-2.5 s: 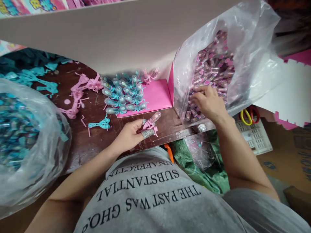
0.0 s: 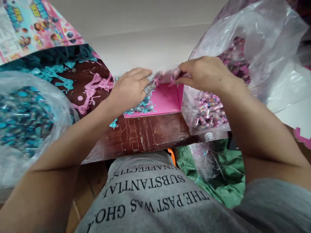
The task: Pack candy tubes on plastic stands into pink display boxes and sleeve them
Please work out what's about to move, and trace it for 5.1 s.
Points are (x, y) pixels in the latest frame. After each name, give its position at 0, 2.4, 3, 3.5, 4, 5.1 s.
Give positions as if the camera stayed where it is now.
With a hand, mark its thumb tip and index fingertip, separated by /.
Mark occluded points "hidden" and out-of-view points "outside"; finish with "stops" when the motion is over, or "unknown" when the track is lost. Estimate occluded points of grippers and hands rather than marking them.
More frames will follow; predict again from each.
pink plastic stand: (160, 79) (158, 85) stops
pink-capped candy tube: (165, 76) (152, 82) stops
pink-capped candy tube: (175, 74) (164, 81) stops
pink plastic stand: hidden hidden (155, 137) (153, 130) stops
pink-capped candy tube: hidden (191, 118) (160, 135) (160, 124) (162, 123) (166, 125)
pink-capped candy tube: hidden hidden hidden hidden (199, 121) (167, 136)
right hand: (172, 82)/(176, 79) (189, 122)/(187, 111) (163, 142)/(157, 135) (193, 117)/(195, 121) (195, 120)/(196, 116) (171, 138)/(167, 133)

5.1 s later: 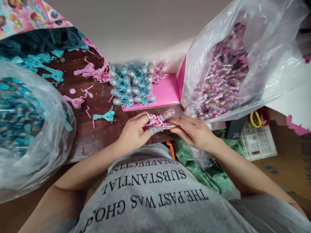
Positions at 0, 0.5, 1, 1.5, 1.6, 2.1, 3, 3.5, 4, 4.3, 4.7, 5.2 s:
pink plastic stand: (156, 122) (162, 119) (161, 81) (159, 81) (159, 80) (157, 79) (161, 83) stops
pink-capped candy tube: (168, 115) (167, 115) hidden hidden hidden hidden (155, 80) stops
pink-capped candy tube: (169, 126) (174, 129) (169, 80) hidden hidden hidden (166, 78) stops
pink plastic stand: (76, 102) (76, 102) (77, 100) (78, 100) (75, 97) (65, 87) (126, 134) (139, 136) (146, 130) (147, 128) (144, 125) (150, 126)
pink-capped candy tube: hidden hidden hidden hidden hidden hidden hidden (172, 125) (157, 128) (157, 126) (152, 122) (155, 118)
left hand: (158, 125)/(155, 127) (164, 128)/(160, 128) (79, 104)/(73, 98) (79, 100)/(80, 97) (80, 98)/(80, 97) (72, 95)/(58, 77) (125, 135)/(127, 134) (135, 136)/(139, 137) (137, 132)/(144, 132) (138, 130)/(145, 128) (136, 127)/(141, 128) (158, 132)/(156, 128)
right hand: (173, 128)/(169, 123) (174, 132)/(165, 119) (166, 84)/(168, 79) (153, 81)/(158, 78) (151, 81)/(157, 77) (154, 82)/(155, 83) (199, 103)/(200, 105) (174, 130)/(170, 120) (154, 134)/(150, 128) (154, 131)/(152, 128) (190, 111)/(186, 105) (197, 114)/(195, 107)

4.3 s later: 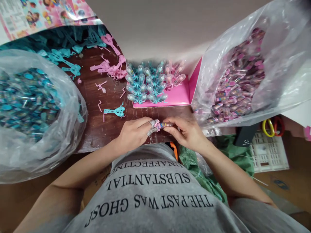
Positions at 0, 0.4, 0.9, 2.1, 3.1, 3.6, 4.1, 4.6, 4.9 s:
pink plastic stand: (157, 126) (155, 122) (161, 123) (155, 127) (175, 89) stops
pink-capped candy tube: (166, 125) (161, 120) (165, 116) (165, 121) (173, 87) (172, 87) stops
pink-capped candy tube: hidden hidden (219, 111) (170, 131) hidden hidden (183, 87) stops
left hand: (148, 126)/(155, 125) (147, 123)/(151, 125) (168, 130)/(165, 126) (158, 132)/(157, 131) (131, 74)/(129, 66) (110, 107)/(108, 101) unknown
right hand: (165, 128)/(163, 125) (203, 111)/(198, 105) (208, 116)/(206, 109) (177, 129)/(173, 130) (172, 91)/(181, 91) unknown

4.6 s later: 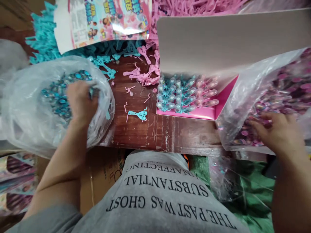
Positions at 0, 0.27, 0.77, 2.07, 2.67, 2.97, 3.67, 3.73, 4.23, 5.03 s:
pink plastic stand: hidden (149, 72) (135, 96) (172, 134) (183, 133) (184, 135) (185, 136) (185, 135) (185, 134) (200, 113)
pink-capped candy tube: hidden hidden (243, 130) (175, 129) (188, 125) (190, 127) (193, 130) (193, 130) (195, 130) (196, 117)
pink-capped candy tube: hidden hidden hidden hidden hidden (254, 135) (198, 140) (197, 139) (198, 138) (206, 112)
left hand: (99, 92)/(96, 85) (146, 79)/(148, 71) (131, 102)/(132, 93) (169, 134)/(172, 134) (190, 137)/(180, 134) (192, 140)/(182, 136) (188, 139)/(187, 135) (186, 138)/(186, 135) (186, 137)/(184, 135) (148, 107)/(153, 102)
right hand: (249, 120)/(259, 115) (250, 120)/(262, 110) (230, 130)/(233, 125) (243, 125)/(242, 118) (242, 150)/(228, 147) (247, 142)/(240, 129) (197, 141)/(191, 136) (196, 139)/(191, 137) (197, 142)/(194, 137) (205, 115)/(207, 116)

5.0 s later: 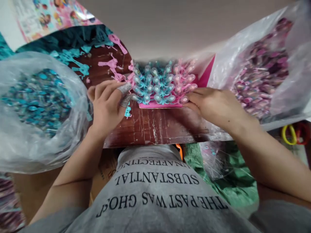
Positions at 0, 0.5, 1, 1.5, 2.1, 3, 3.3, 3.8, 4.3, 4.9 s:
pink-capped candy tube: (176, 106) (176, 97) stops
pink-capped candy tube: (184, 100) (187, 98) (190, 96) stops
pink plastic stand: hidden hidden hidden (101, 87) (158, 130) (160, 125) (164, 123) (171, 123) (173, 121) (211, 110)
pink-capped candy tube: hidden hidden hidden (230, 106) (163, 129) (167, 118) (171, 115) (181, 117) (185, 118) (260, 111)
pink-capped candy tube: hidden hidden hidden hidden hidden hidden (245, 100) (186, 128) (190, 124) (273, 114)
left hand: (125, 102)/(129, 96) (120, 112)/(124, 107) (116, 77)/(119, 73) (104, 92)/(102, 81) (152, 133)/(158, 133) (165, 130)/(163, 125) (174, 129)/(171, 126) (175, 127)/(173, 128) (177, 122)/(170, 126) (196, 95)/(192, 90)
right hand: (183, 102)/(187, 104) (187, 100)/(186, 95) (226, 106)/(227, 106) (223, 113)/(229, 102) (170, 132)/(161, 126) (228, 105)/(225, 102) (230, 105)/(229, 96) (186, 133)/(182, 126) (193, 127)/(190, 128) (235, 108)/(225, 98)

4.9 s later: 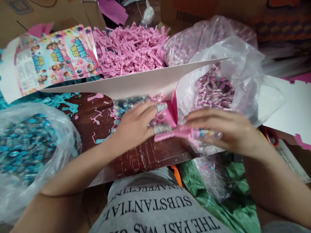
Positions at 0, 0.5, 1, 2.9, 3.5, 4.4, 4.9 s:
pink plastic stand: (179, 133) (163, 99) (163, 95) (169, 97) stops
pink plastic stand: (96, 97) (96, 97) (96, 97) (121, 140) (162, 147) (141, 148) (129, 151)
left hand: (165, 122)/(163, 119) (138, 107)/(146, 102) (138, 106)/(145, 102) (118, 146)/(123, 138) (161, 148)/(165, 150) (139, 145)/(140, 148) (127, 148)/(128, 152)
right hand: (190, 132)/(180, 126) (168, 95)/(171, 97) (161, 87)/(167, 95) (209, 114)/(210, 104) (196, 127)/(192, 121) (154, 160)/(152, 149) (138, 154)/(137, 149)

